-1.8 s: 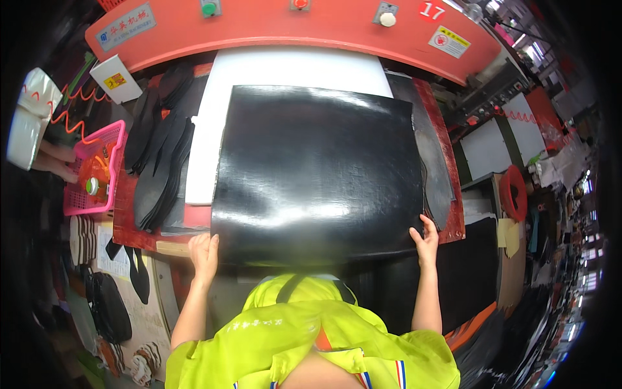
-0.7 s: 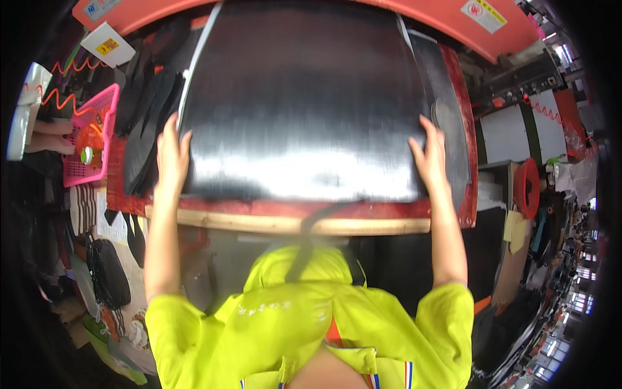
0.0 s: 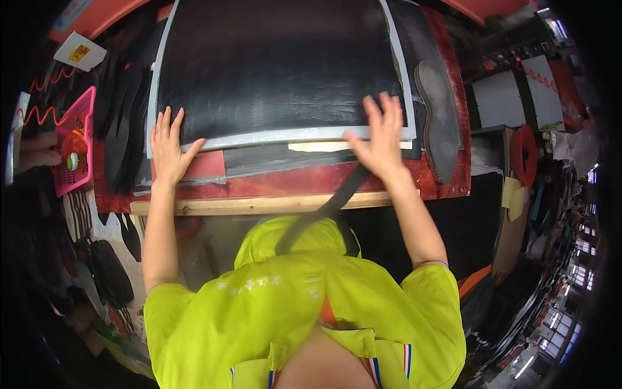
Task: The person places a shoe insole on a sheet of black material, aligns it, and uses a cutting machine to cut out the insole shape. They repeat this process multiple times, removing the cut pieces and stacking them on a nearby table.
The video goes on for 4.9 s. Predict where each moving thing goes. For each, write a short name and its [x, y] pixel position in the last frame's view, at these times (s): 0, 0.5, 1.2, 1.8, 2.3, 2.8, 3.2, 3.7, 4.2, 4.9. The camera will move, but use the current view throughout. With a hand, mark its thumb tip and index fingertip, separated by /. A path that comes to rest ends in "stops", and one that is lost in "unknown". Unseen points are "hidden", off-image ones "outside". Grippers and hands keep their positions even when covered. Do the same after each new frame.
grey insole-shaped cutting die: [437, 119] [437, 119] [439, 118] [233, 61] [173, 76] [167, 76] [165, 73] [178, 31] outside hidden
red sliding press table with wooden handle: [284, 136] [284, 136] [284, 136] [284, 136] [284, 136] [284, 136] [284, 136] [284, 136] [272, 70] [252, 28]
left hand: [200, 140]/[182, 110] [195, 144]/[179, 114] [198, 147]/[179, 118] [217, 141]/[193, 112] [194, 149]/[184, 141] [209, 139]/[177, 117] [213, 140]/[183, 111] [209, 93]/[181, 70] outside [247, 27]/[236, 18]
right hand: [345, 133]/[364, 99] [353, 250]/[346, 240] [426, 146]/[442, 115] [281, 64]/[287, 36] [186, 95]/[206, 53] [183, 100]/[197, 54] [184, 100]/[195, 54] [186, 66]/[204, 25] [259, 80]/[265, 62] [261, 28]/[269, 17]

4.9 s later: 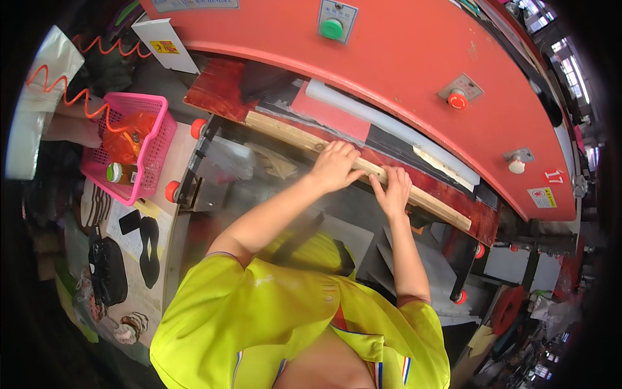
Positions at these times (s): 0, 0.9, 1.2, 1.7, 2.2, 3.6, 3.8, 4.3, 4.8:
grey insole-shaped cutting die: hidden [328, 148] [342, 201] [369, 184] [388, 134] [363, 184] [360, 212] [409, 222] [452, 166]
red sliding press table with wooden handle: [350, 134] [314, 247] [314, 247] [314, 247] [352, 179] [331, 260] [331, 260] [331, 260] [372, 194]
left hand: [362, 173]/[356, 154] [319, 228]/[302, 173] [301, 260]/[289, 208] [304, 243]/[302, 190] [342, 232]/[339, 219] [329, 247]/[325, 199] [323, 266]/[319, 225] [327, 254]/[324, 209] [357, 228]/[358, 211]
right hand: [371, 177]/[383, 168] [295, 169]/[336, 142] [331, 231]/[354, 192] [345, 219]/[377, 183] [520, 165]/[511, 164] [337, 204]/[381, 168] [341, 221]/[387, 183] [391, 229]/[426, 195] [504, 164]/[493, 163]

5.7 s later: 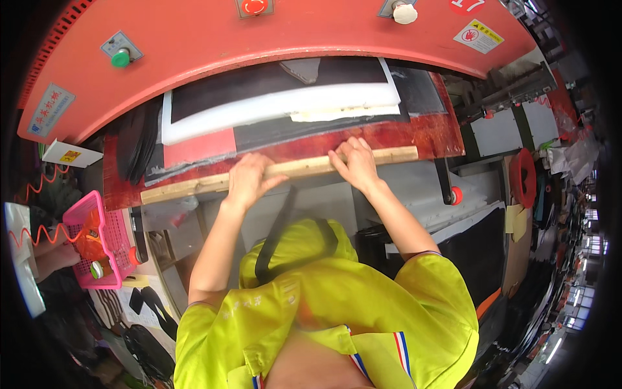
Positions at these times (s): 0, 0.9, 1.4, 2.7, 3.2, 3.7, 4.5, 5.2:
large glossy black sheet: [272, 80] [272, 80] [272, 80] [272, 80] [272, 80] [271, 292] [278, 269] [363, 295]
grey insole-shaped cutting die: [301, 69] [359, 156] [355, 110] [355, 110] [365, 149] [323, 211] [213, 173] [216, 190]
red sliding press table with wooden handle: [282, 131] [301, 247] [295, 197] [287, 155] [300, 215] stops
left hand: [282, 179]/[269, 169] [288, 254]/[288, 231] [281, 216]/[278, 201] [306, 206]/[296, 200] [312, 234]/[321, 220] [344, 320]/[354, 310] [361, 322]/[367, 318] [395, 317]/[416, 303]
right hand: [331, 154]/[340, 155] [355, 175]/[371, 137] [373, 104]/[389, 88] [345, 178]/[354, 179] [360, 176]/[373, 133] [327, 223]/[328, 179] [201, 187]/[220, 140] [413, 296]/[405, 286]

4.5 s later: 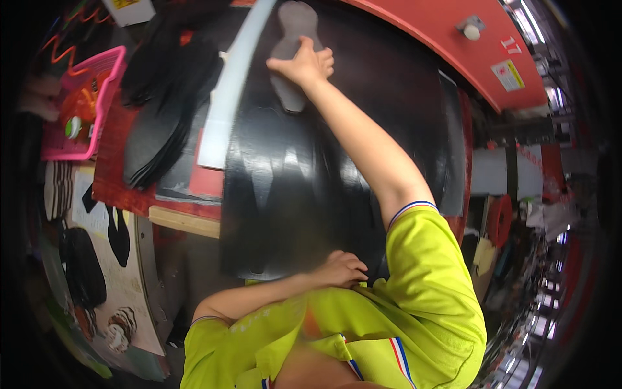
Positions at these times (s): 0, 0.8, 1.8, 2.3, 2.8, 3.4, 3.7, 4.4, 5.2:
large glossy black sheet: [330, 156] [375, 181] [364, 176] [348, 190] [341, 184] [344, 184] [332, 176] [339, 136] [298, 142]
bunch of black cut insole pieces: hidden [422, 209] [373, 211] [308, 1] [326, 80] [326, 168] [156, 178] [266, 209] [29, 254]
left hand: [354, 280]/[362, 277] [394, 278]/[418, 266] [359, 278]/[375, 261] [362, 28]/[345, 15] [348, 155]/[367, 131] [333, 183]/[346, 164] [116, 213]/[129, 136] [267, 266]/[281, 267] unknown
right hand: [268, 65]/[305, 40] [408, 267]/[401, 255] [371, 256]/[357, 246] [384, 260]/[364, 253] [331, 264]/[324, 251] [339, 267]/[323, 258] [284, 270]/[277, 258] [281, 264]/[282, 245] [298, 288]/[280, 269]

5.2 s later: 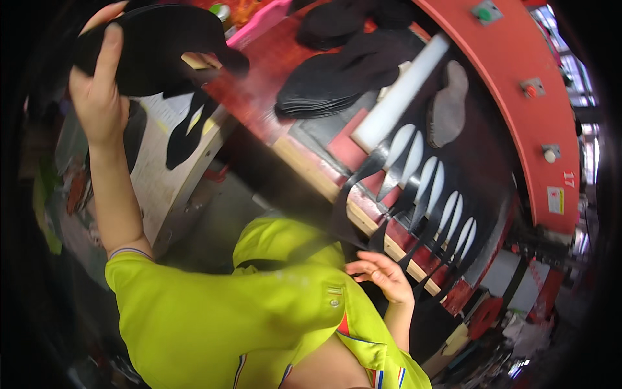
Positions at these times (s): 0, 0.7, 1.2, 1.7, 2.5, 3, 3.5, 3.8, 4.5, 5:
large glossy black sheet: [452, 170] [441, 172] [431, 160] [432, 157] [438, 160] [456, 169] [464, 171] [454, 164] [447, 166] [453, 158]
bunch of black cut insole pieces: [155, 49] [184, 125] [181, 124] [180, 129] [196, 123] [182, 130] stops
left hand: [111, 31]/[121, 5] [168, 131]/[168, 124] [157, 149]/[158, 146] [153, 99]/[158, 89] [182, 164]/[174, 148] [307, 154]/[315, 138] [387, 120]/[401, 95] [387, 125]/[401, 98] [385, 157]/[398, 120] [396, 164]/[404, 117]
right hand: [374, 274]/[360, 253] [371, 244]/[367, 226] [358, 227]/[355, 214] [352, 229]/[351, 216] [352, 229]/[351, 215] [431, 221]/[438, 213] [459, 226]/[474, 226] [456, 209]/[472, 208] [447, 228]/[467, 225] [435, 147]/[465, 136]

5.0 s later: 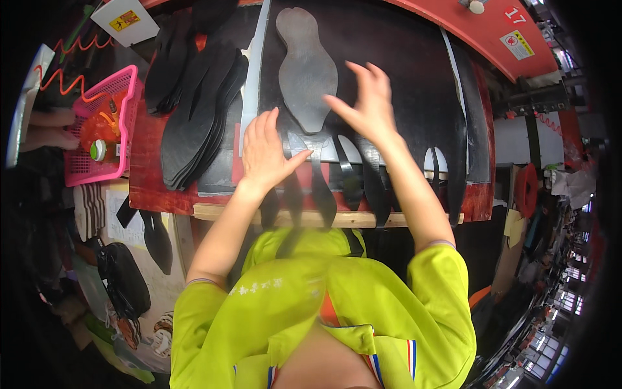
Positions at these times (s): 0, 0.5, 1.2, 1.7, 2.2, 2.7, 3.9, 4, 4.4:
grey insole-shaped cutting die: [305, 70] [303, 70] [298, 50] outside outside outside [296, 68] stops
red sliding press table with wooden handle: [316, 151] [316, 151] [316, 151] [322, 88] [324, 51] [325, 54] [276, 146] stops
black insole piece: [199, 122] [199, 122] [199, 122] [199, 122] [199, 122] [199, 122] [165, 115] [115, 150] [127, 220]
left hand: [305, 150]/[272, 107] [304, 148]/[275, 107] [303, 132]/[278, 94] [269, 4]/outside [330, 35]/[317, 17] [328, 61]/[316, 55] [154, 169]/[131, 130] [119, 199]/[88, 174] [144, 252]/[121, 244]
right hand: [329, 103]/[353, 65] [283, 94]/[307, 51] [289, 85]/[307, 45] [372, 112]/[378, 98] [363, 62]/[370, 47] [367, 73]/[375, 57] [296, 111]/[307, 72] [297, 110]/[307, 71] [305, 103]/[313, 66]

